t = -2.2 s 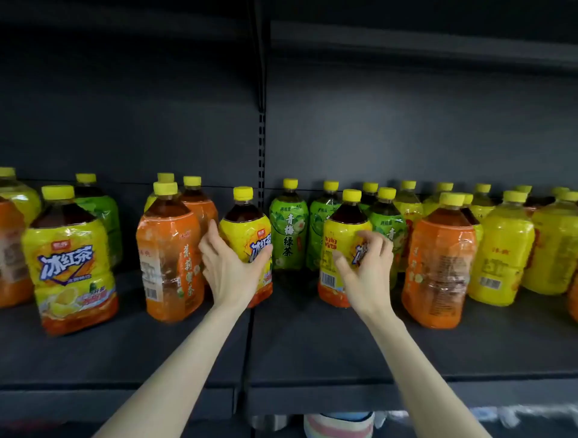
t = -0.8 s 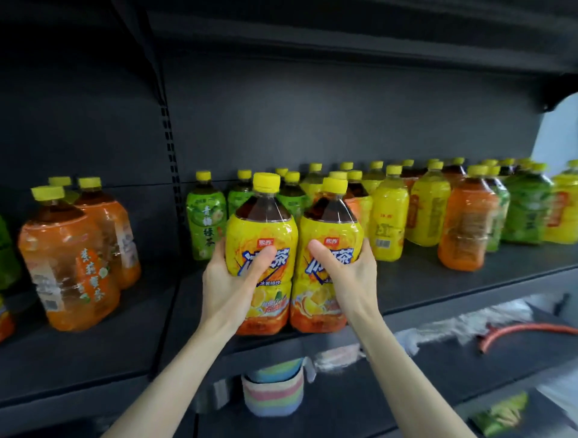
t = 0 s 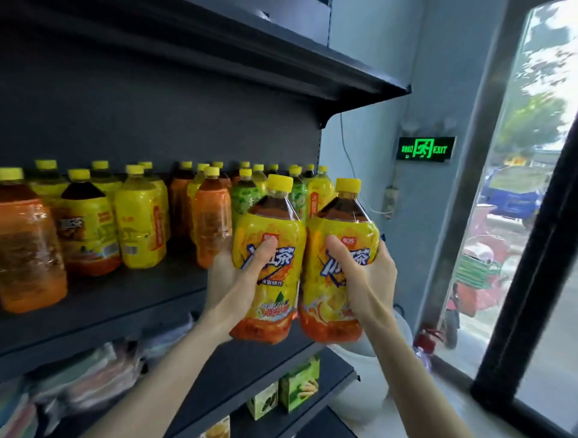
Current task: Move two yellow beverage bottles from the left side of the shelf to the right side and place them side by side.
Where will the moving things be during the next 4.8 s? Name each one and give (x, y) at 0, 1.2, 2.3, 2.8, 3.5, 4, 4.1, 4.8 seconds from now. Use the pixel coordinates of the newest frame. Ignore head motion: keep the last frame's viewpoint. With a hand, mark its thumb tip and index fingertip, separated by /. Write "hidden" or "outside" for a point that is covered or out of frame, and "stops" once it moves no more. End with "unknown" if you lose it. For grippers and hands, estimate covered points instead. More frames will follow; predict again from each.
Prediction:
yellow-label iced black tea bottle: (267, 264) (381, 204) (339, 194) (327, 192) (330, 191) (324, 179) stops
yellow-label iced black tea bottle: (339, 266) (401, 207) (355, 199) (354, 199) (353, 198) (337, 199) (338, 199) (332, 199)
left hand: (275, 242)/(269, 236) (387, 188)/(364, 190) (345, 186)/(323, 184) (330, 186)/(314, 185) (333, 187)/(315, 186) (341, 190)/(331, 184) (343, 190)/(331, 184) (351, 212)/(327, 195)
right hand: (331, 240)/(343, 239) (413, 189)/(404, 192) (359, 186)/(362, 188) (359, 186)/(360, 187) (357, 187)/(358, 187) (353, 183)/(342, 184) (352, 182)/(344, 181) (345, 187)/(340, 176)

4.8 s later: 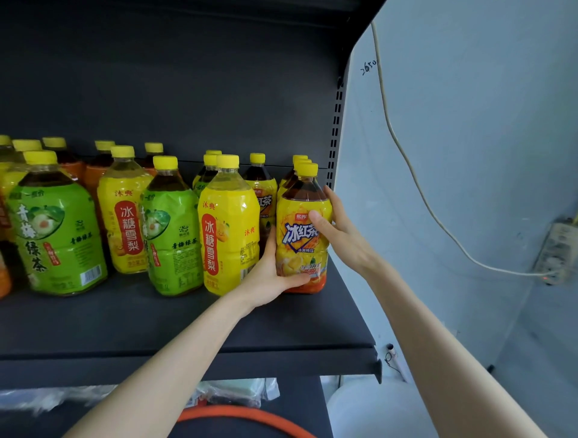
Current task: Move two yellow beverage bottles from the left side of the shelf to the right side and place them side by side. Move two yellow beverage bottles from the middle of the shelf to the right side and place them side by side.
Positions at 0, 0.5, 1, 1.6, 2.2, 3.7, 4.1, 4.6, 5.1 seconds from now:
yellow pear drink bottle: (228, 228) (228, 228) (228, 228) (228, 228) (221, 231) (217, 238) (216, 237) (182, 251) (85, 266)
green plum tea bottle: (172, 229) (172, 229) (172, 229) (172, 229) (156, 229) (159, 220) stops
yellow pear drink bottle: (126, 212) (126, 212) (126, 212) (126, 212) (126, 212) (133, 216) (111, 226) (108, 254) (31, 261)
left hand: (315, 274)/(284, 223) (310, 274)/(282, 224) (296, 266)/(283, 242) (170, 239)/(146, 216) (172, 236)/(122, 202) (127, 173)/(102, 159) (93, 176)/(91, 165) (67, 257)/(82, 229) outside
right hand: (310, 213)/(322, 186) (311, 212)/(319, 188) (314, 228)/(326, 195) (220, 219)/(235, 214) (198, 223)/(250, 202) (200, 232)/(245, 207) (197, 228)/(246, 207) (168, 245)/(196, 229) (63, 256)/(109, 239)

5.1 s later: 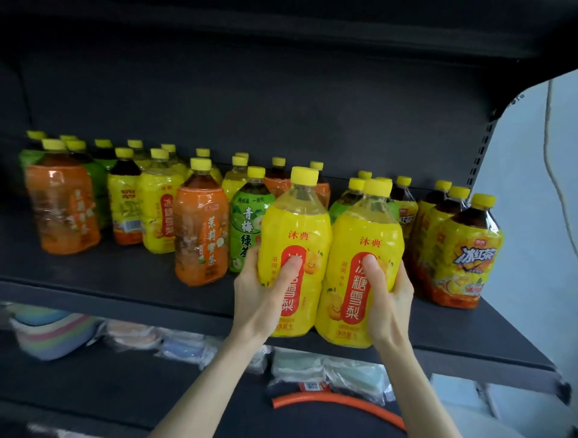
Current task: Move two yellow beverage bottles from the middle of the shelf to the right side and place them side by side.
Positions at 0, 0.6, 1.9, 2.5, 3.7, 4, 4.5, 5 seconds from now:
yellow pear drink bottle: (361, 266) (28, 267) (30, 204) (48, 201) (42, 199) (47, 198) (53, 199) (34, 196)
yellow pear drink bottle: (294, 255) outside (7, 200) (64, 193) (81, 188) (90, 188) (97, 186) (68, 180)
left hand: (299, 262)/(284, 241) outside/(7, 240) (2, 200)/(44, 197) (69, 196)/(89, 188) (95, 189)/(95, 183) (101, 190)/(107, 183) (108, 187)/(114, 182) (81, 188)/(97, 184)
right hand: (367, 259)/(366, 248) (52, 258)/(108, 240) (58, 201)/(102, 197) (75, 202)/(119, 197) (80, 202)/(120, 197) (83, 203)/(127, 197) (89, 204)/(134, 197) (80, 203)/(126, 196)

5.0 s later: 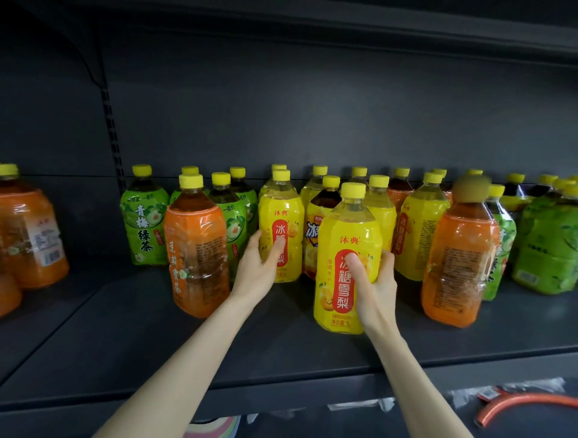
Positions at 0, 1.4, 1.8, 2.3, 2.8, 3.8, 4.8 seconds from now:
yellow pear drink bottle: (348, 262) (285, 245) stops
yellow pear drink bottle: (281, 228) (272, 194) stops
yellow-label iced black tea bottle: (322, 226) (322, 226) (322, 226) (327, 230) (335, 240) (222, 336) outside
left hand: (283, 236)/(264, 225) (274, 226)/(264, 209) (293, 217)/(261, 191) (306, 203)/(278, 181) (307, 204)/(278, 179) (209, 287)/(225, 259) outside
right hand: (350, 258)/(365, 238) (292, 256)/(302, 233) (317, 231)/(319, 217) (319, 191)/(334, 165) (327, 190)/(343, 170) (244, 277)/(263, 245) outside

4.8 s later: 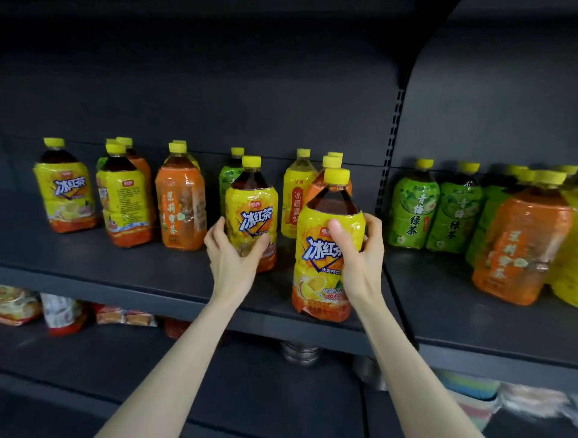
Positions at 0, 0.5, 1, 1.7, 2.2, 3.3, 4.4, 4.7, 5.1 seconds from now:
yellow-label iced black tea bottle: (329, 248) (315, 241) (432, 309) hidden hidden outside outside outside outside
yellow-label iced black tea bottle: (251, 217) (242, 217) (307, 257) hidden hidden outside outside outside outside
left hand: (271, 234)/(226, 214) (260, 220)/(237, 205) (338, 254)/(326, 227) unknown
right hand: (329, 224)/(346, 213) (315, 217)/(337, 206) (447, 275)/(474, 255) unknown

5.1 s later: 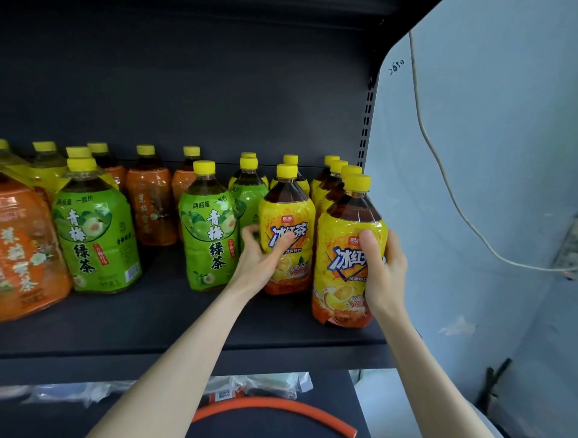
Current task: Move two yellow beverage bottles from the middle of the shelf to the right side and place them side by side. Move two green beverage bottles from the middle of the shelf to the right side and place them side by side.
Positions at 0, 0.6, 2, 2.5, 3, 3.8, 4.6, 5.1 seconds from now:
yellow-label iced black tea bottle: (350, 173) (350, 173) (350, 173) (350, 173) (344, 231) (345, 232) (337, 231) (337, 231)
green plum tea bottle: (209, 229) (209, 229) (209, 229) (209, 229) (209, 229) (209, 229) (205, 232) (172, 236)
yellow-label iced black tea bottle: (349, 255) (349, 255) (319, 255) (282, 238) (289, 231) stops
yellow-label iced black tea bottle: (287, 232) (292, 224) (289, 178) stops
left hand: (291, 235)/(267, 225) (295, 228)/(270, 214) (285, 230)/(288, 212) (295, 226)/(255, 203) (298, 219)/(261, 203) (294, 233)/(265, 215) (199, 234)/(189, 210) (165, 224)/(154, 203)
right hand: (361, 230)/(358, 224) (361, 231)/(357, 223) (346, 231)/(343, 230) (339, 217)/(385, 202) (337, 222)/(345, 215) (335, 236)/(359, 213) (225, 238)/(234, 230) (186, 227)/(198, 216)

